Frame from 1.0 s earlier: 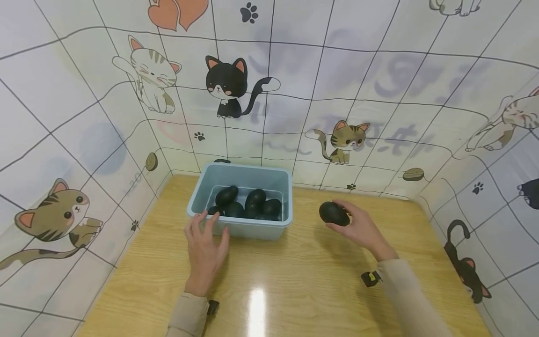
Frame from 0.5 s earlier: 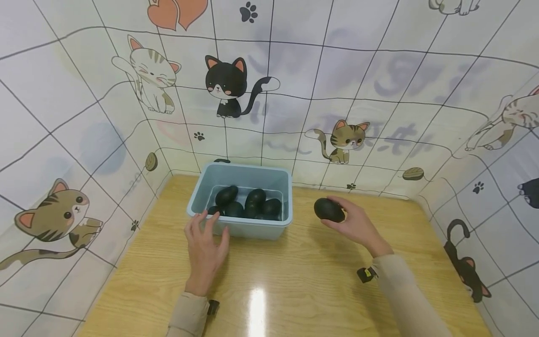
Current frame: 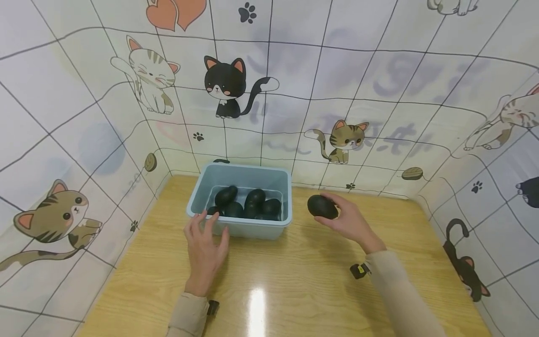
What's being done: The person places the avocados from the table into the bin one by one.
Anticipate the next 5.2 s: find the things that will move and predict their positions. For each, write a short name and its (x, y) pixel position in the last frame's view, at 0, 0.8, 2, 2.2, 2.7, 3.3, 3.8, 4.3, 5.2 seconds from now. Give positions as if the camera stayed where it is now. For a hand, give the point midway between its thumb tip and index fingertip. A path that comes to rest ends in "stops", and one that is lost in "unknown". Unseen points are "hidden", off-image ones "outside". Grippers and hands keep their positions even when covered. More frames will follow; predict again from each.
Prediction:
dark green avocado: (323, 207) (311, 199) (299, 190) (297, 190) (286, 186) (274, 186) (268, 184) (264, 189) (259, 201)
right hand: (321, 206) (311, 200) (297, 191) (295, 190) (284, 187) (272, 187) (266, 185) (264, 182) (270, 189)

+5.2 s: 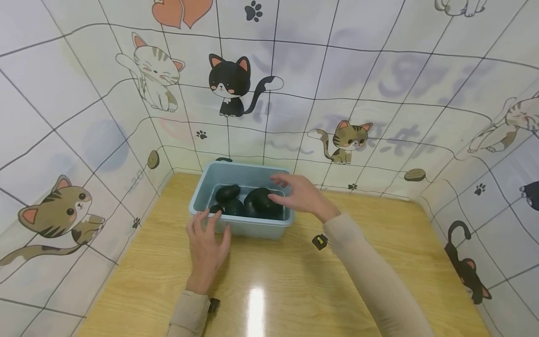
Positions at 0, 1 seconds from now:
right hand: (273, 188) (306, 202)

